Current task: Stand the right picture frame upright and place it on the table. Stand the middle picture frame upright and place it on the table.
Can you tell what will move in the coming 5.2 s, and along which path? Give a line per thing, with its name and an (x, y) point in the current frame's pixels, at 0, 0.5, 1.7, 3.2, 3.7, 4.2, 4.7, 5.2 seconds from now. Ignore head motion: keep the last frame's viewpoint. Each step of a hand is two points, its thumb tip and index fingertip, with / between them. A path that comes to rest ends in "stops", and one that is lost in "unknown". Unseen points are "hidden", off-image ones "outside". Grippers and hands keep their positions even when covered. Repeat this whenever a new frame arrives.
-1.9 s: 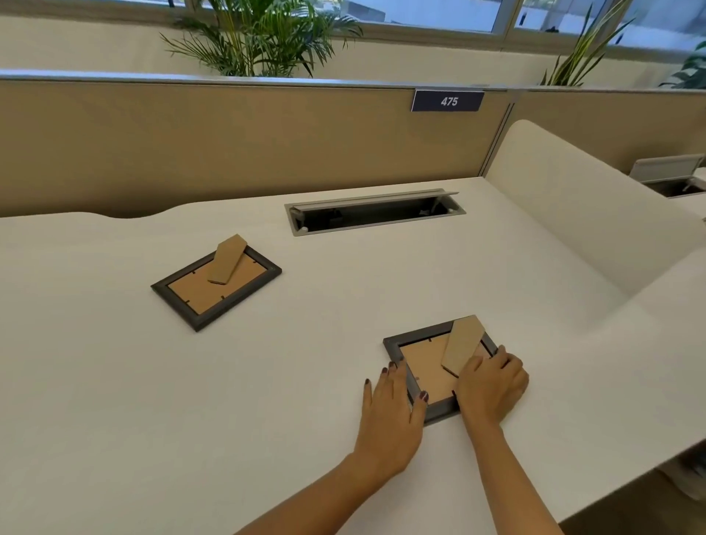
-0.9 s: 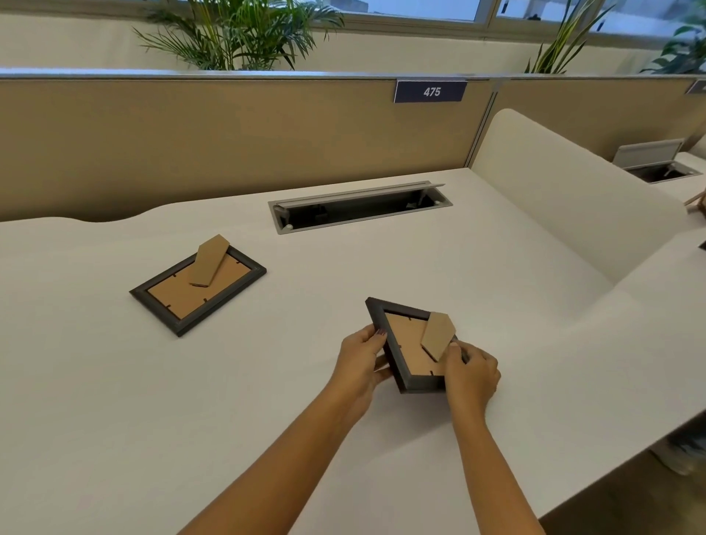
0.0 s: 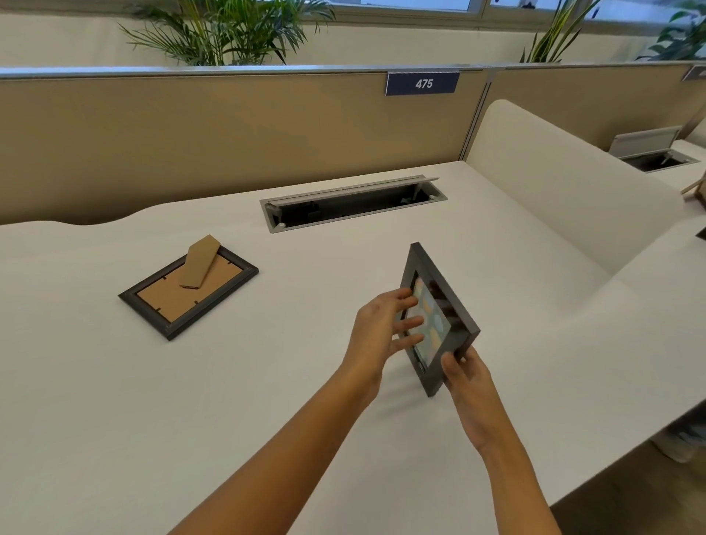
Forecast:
black picture frame with green cupcake card: (434, 320) (458, 317) (449, 321) stops
black picture frame with balloon birthday card: (190, 288) (190, 288) (190, 288) (179, 293) (177, 284) (189, 256) (263, 230) (278, 227)
left hand: (400, 296)/(409, 288) (350, 375)/(341, 343) (254, 362)/(239, 336) (121, 314)/(111, 320) (147, 289)/(157, 284) (173, 252)/(179, 248) (224, 316)/(210, 303) (222, 330)/(209, 312)
right hand: (444, 360)/(436, 320) (484, 339)/(460, 320) (293, 357)/(311, 330) (235, 295)/(231, 290) (212, 279)/(218, 279) (201, 291)/(209, 257) (271, 248)/(270, 235) (289, 242)/(289, 232)

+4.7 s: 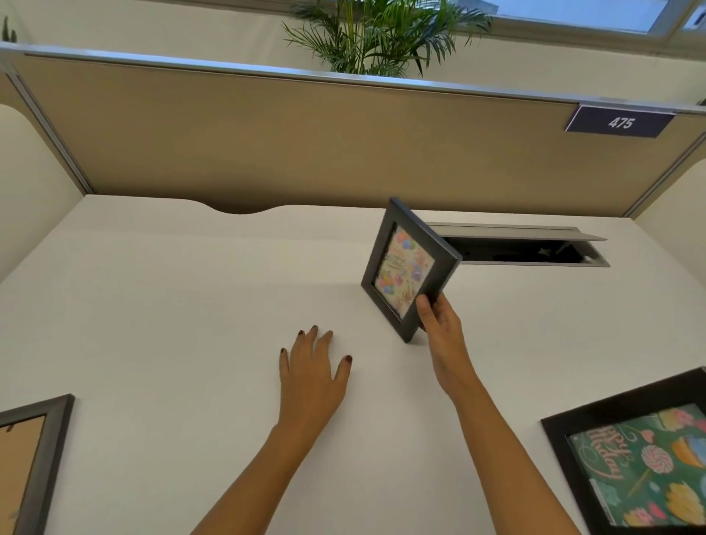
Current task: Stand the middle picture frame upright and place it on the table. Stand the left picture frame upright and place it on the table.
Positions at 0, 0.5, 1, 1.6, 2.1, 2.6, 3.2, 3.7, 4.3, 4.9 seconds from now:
brown picture frame with orange emoji card: (26, 468) (26, 468) (26, 468) (26, 468) (14, 480) (64, 470) (75, 491) (38, 529) outside outside
left hand: (344, 356)/(329, 333) (338, 369)/(324, 340) (332, 381)/(327, 353) (133, 476)/(131, 437) outside outside outside outside outside outside
right hand: (416, 296)/(416, 280) (433, 292)/(433, 278) (382, 361)/(409, 340) (180, 502)/(183, 470) outside (126, 527)/(71, 509) outside outside outside/(0, 495) outside

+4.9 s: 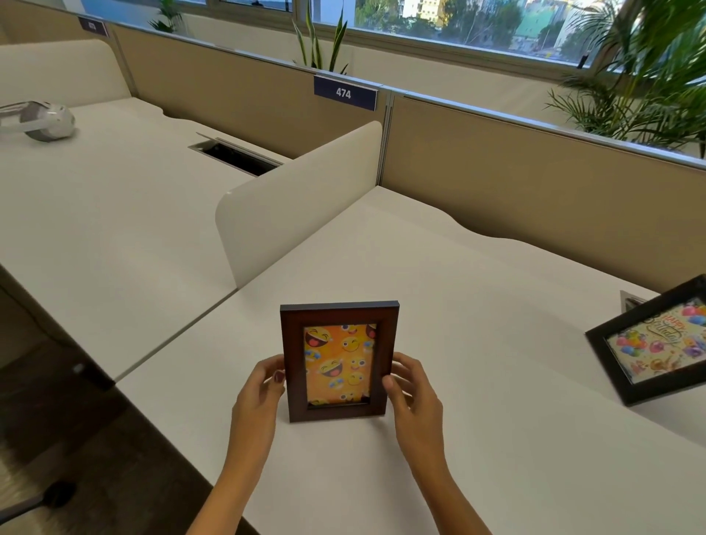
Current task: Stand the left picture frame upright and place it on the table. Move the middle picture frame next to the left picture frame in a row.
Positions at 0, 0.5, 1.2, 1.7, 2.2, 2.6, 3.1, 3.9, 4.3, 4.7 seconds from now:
brown picture frame with orange emoji card: (339, 362) (341, 360) (406, 310) (439, 272) (433, 221) (412, 201) (406, 201) stops
left hand: (278, 372)/(292, 357) (292, 392)/(295, 364) (336, 319)/(324, 290) (374, 280)/(364, 259) (374, 292)/(365, 273) (375, 291)/(366, 270) (375, 291)/(366, 270) (374, 291)/(366, 272) (403, 308)/(389, 288) (433, 333)/(424, 310)
right hand: (385, 373)/(387, 356) (376, 386)/(383, 356) (424, 350)/(440, 326) (452, 307)/(469, 287) (443, 255)/(457, 239) (422, 231)/(434, 218) (416, 230)/(428, 217) (426, 245)/(449, 233) (534, 308)/(539, 295) (649, 383)/(704, 390)

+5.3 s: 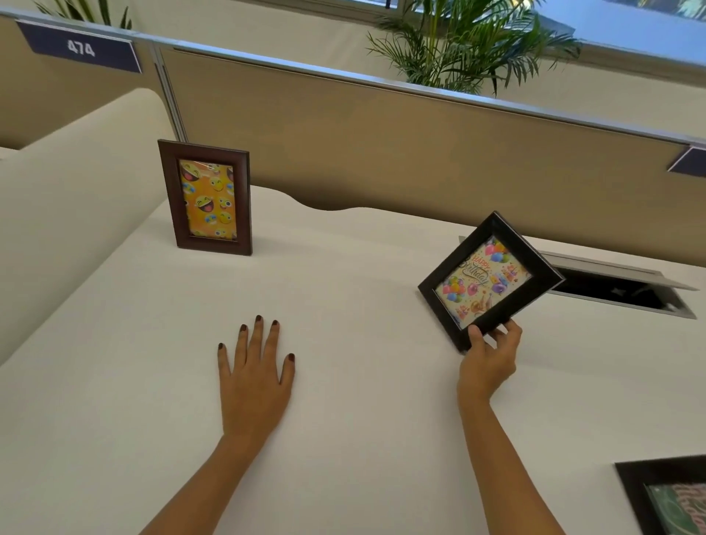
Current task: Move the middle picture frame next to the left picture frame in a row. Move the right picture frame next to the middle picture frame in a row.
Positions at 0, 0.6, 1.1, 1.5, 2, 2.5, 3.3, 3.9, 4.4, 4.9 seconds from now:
black picture frame with green cupcake card: (671, 500) (671, 500) (671, 500) (671, 500) (671, 500) (671, 500) (671, 500) hidden hidden outside
black picture frame with balloon birthday card: (484, 282) (335, 231) (300, 215) (294, 214) stops
left hand: (286, 359)/(271, 330) (253, 325)/(237, 303) (251, 322)/(235, 301) (251, 322)/(235, 301) (253, 324)/(235, 302) (251, 320)/(237, 306) (378, 411)/(360, 375) (378, 417)/(364, 373) stops
right hand: (474, 328)/(499, 321) (350, 267)/(362, 249) (320, 245)/(328, 227) (317, 243)/(325, 226) (319, 241)/(328, 223) (336, 263)/(350, 248) (529, 418)/(531, 401) unknown

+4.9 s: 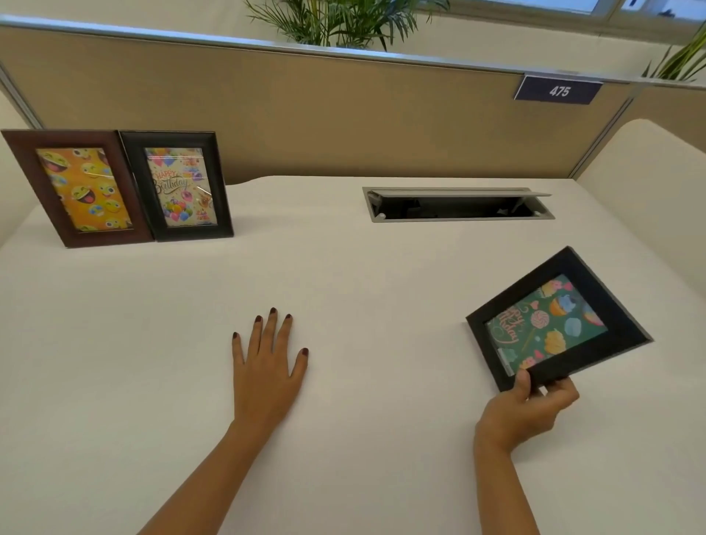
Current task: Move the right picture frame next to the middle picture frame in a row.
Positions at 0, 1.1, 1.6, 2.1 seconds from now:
black picture frame with green cupcake card: (548, 323) (293, 189) (271, 181) (270, 183)
left hand: (300, 351)/(285, 320) (235, 309)/(216, 288) stops
right hand: (526, 374)/(552, 373) (317, 225)/(325, 210) (300, 212)/(304, 198) (298, 211)/(302, 199)

